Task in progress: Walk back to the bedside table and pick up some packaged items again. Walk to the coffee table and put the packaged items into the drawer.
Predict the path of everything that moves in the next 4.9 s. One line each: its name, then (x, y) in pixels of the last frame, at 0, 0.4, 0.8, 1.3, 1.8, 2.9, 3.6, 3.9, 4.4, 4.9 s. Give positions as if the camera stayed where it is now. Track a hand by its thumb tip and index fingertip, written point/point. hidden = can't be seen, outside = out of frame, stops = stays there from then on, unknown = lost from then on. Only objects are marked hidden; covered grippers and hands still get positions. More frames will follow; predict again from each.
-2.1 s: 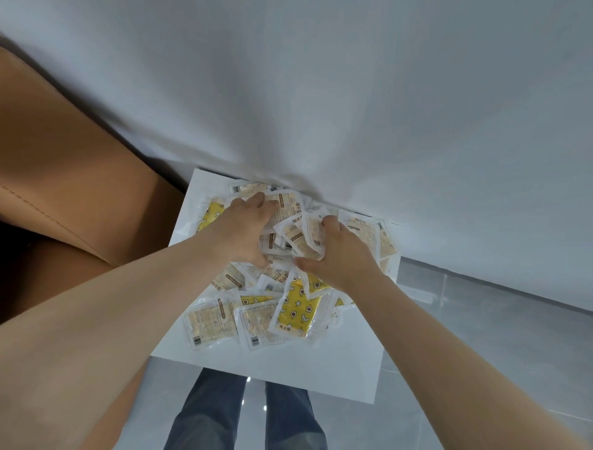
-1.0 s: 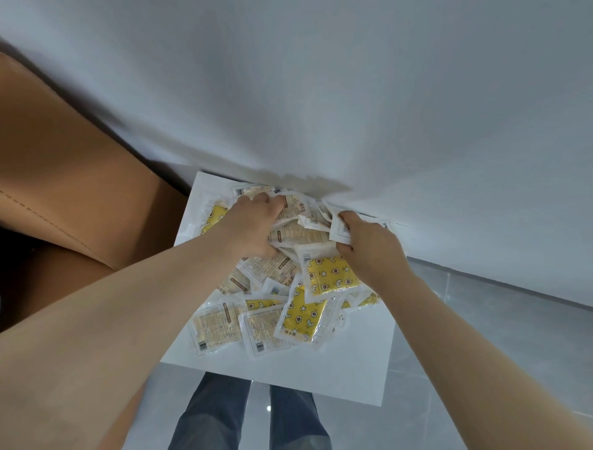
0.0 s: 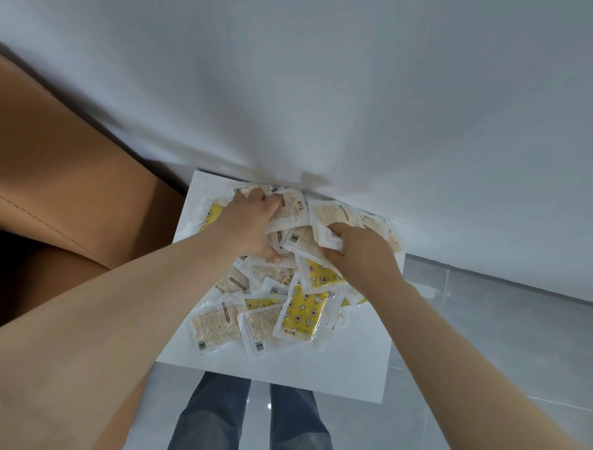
bunch of yellow and white packets: (286, 211) (284, 209) (284, 208) (273, 218) (275, 227) hidden hidden hidden hidden hidden
bunch of yellow and white packets: (330, 225) (315, 225) (322, 214) (335, 224) (358, 227) hidden hidden hidden hidden hidden
left hand: (280, 263)/(277, 199) (282, 254)/(276, 199) (270, 232)/(277, 195) (250, 227)/(257, 207) (249, 227)/(253, 203) unknown
right hand: (323, 242)/(325, 228) (312, 237)/(330, 213) (322, 214)/(337, 212) (347, 229)/(340, 206) (375, 239)/(370, 212) unknown

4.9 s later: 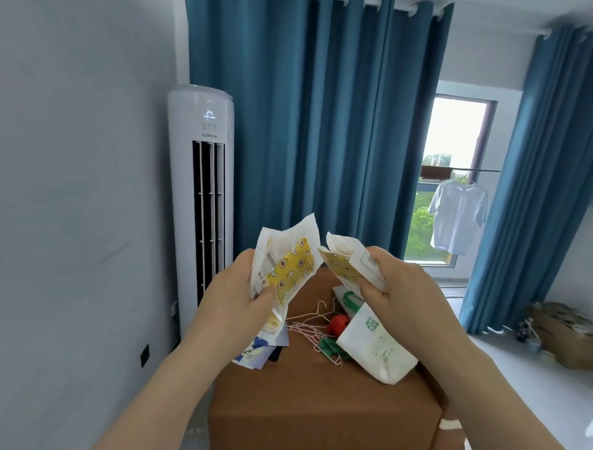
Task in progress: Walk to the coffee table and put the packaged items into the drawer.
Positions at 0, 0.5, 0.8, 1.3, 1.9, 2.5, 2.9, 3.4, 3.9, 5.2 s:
bunch of yellow and white packets: (286, 269) (358, 247) (389, 262) (462, 314) (518, 321) (573, 326) outside outside outside outside
bunch of yellow and white packets: (351, 263) (398, 246) (427, 269) (500, 333) (558, 344) outside outside outside outside outside
left hand: (272, 279)/(275, 256) (350, 252)/(352, 239) (382, 264)/(385, 253) (452, 313)/(457, 309) (506, 317)/(510, 316) (558, 320)/(558, 319) outside outside outside outside
right hand: (361, 278)/(353, 259) (401, 253)/(400, 244) (427, 272)/(431, 266) (506, 337)/(508, 331) (565, 347)/(566, 346) outside outside outside outside outside

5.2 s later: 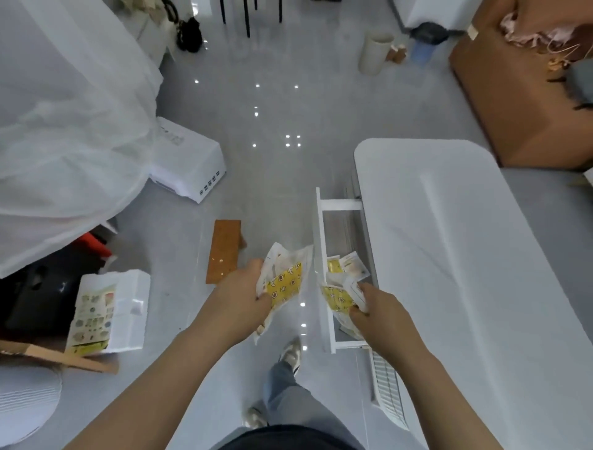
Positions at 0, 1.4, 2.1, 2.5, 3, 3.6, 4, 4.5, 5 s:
bunch of yellow and white packets: (283, 282) (369, 148) (382, 150) (368, 168) (357, 205) (352, 219) stops
bunch of yellow and white packets: (343, 298) (394, 199) (386, 199) (368, 211) (358, 235) (354, 242) (355, 244) (353, 244) (349, 243)
left hand: (271, 284)/(272, 265) (356, 145)/(360, 144) (372, 148)/(378, 147) (361, 165)/(368, 166) (350, 202)/(354, 201) (344, 217)/(352, 218) (345, 220)/(348, 219) (341, 224)/(347, 221) (346, 223)/(346, 217)
right hand: (354, 303)/(351, 281) (398, 205)/(409, 201) (388, 200)/(395, 206) (369, 214)/(378, 217) (357, 240)/(363, 239) (352, 251)/(358, 246) (353, 250)/(359, 245) (341, 247)/(351, 247) (334, 248)/(336, 244)

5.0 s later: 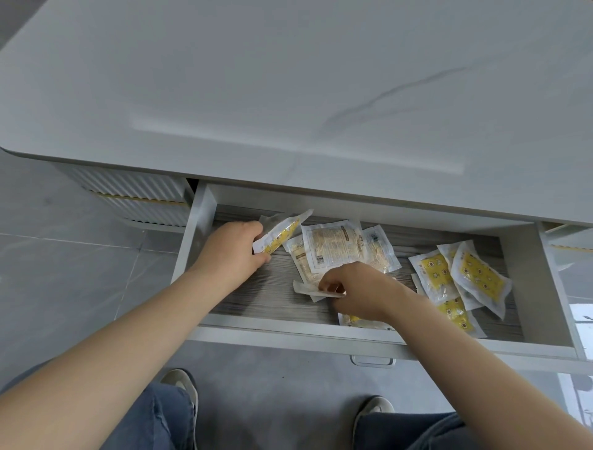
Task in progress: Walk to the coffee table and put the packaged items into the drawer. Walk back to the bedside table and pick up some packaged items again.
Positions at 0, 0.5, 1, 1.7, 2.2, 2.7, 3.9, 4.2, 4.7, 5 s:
bunch of yellow and white packets: (279, 233) (280, 245) (297, 256) (345, 240) (345, 240) hidden hidden hidden hidden hidden
bunch of yellow and white packets: (326, 257) (331, 272) (340, 275) (340, 275) (340, 275) hidden hidden hidden hidden hidden
left hand: (270, 252)/(255, 246) (288, 271)/(269, 275) (303, 270)/(301, 256) (456, 105)/(442, 76) unknown
right hand: (336, 299)/(318, 289) (333, 292)/(334, 283) (354, 268)/(349, 247) (552, 101)/(523, 74) unknown

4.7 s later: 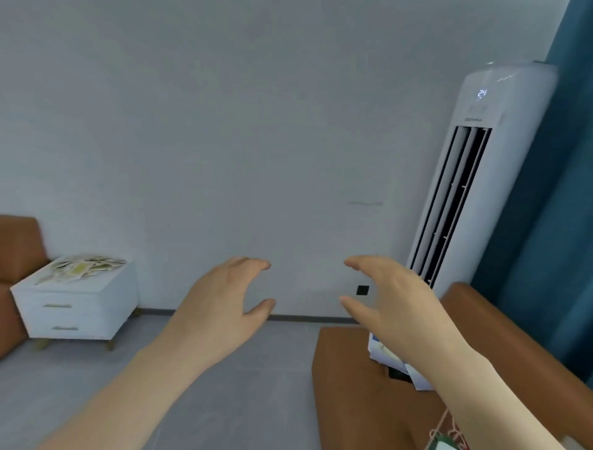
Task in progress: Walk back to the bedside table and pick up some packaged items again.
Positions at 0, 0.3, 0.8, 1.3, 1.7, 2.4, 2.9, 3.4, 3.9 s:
left hand: (275, 296)/(274, 258) (251, 242)/(249, 219) (206, 214)/(200, 198) (161, 200)/(155, 189) (139, 196)/(133, 188) (97, 199)/(91, 195) (66, 209)/(61, 207) (64, 219)/(57, 219) (64, 240)/(59, 242)
right hand: (342, 290)/(342, 251) (294, 237)/(295, 213) (231, 207)/(227, 193) (184, 196)/(181, 187) (162, 193)/(159, 188) (123, 199)/(120, 195) (96, 210)/(97, 208) (93, 220)/(95, 220) (88, 239)/(95, 239)

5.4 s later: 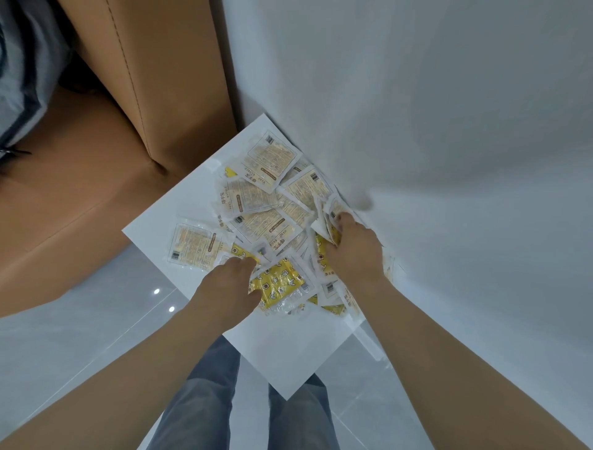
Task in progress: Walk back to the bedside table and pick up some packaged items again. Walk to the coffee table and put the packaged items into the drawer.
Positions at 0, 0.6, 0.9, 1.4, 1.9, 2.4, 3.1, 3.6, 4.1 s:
thick bunch of yellow and white packets: (334, 228) (361, 239) (396, 293) (445, 355) (445, 369) (433, 359) outside hidden hidden
small bunch of yellow and white packets: hidden hidden (360, 278) (388, 277) (389, 278) (400, 293) outside hidden hidden
left hand: (264, 282)/(256, 258) (273, 280)/(266, 250) (295, 295)/(291, 264) (350, 315)/(375, 267) (356, 295)/(381, 263) (371, 276)/(392, 262) outside/(471, 434) unknown
right hand: (328, 239)/(339, 220) (360, 240)/(371, 252) (399, 297)/(412, 314) (443, 359)/(457, 381) (442, 372)/(458, 393) (433, 363)/(435, 370) outside unknown

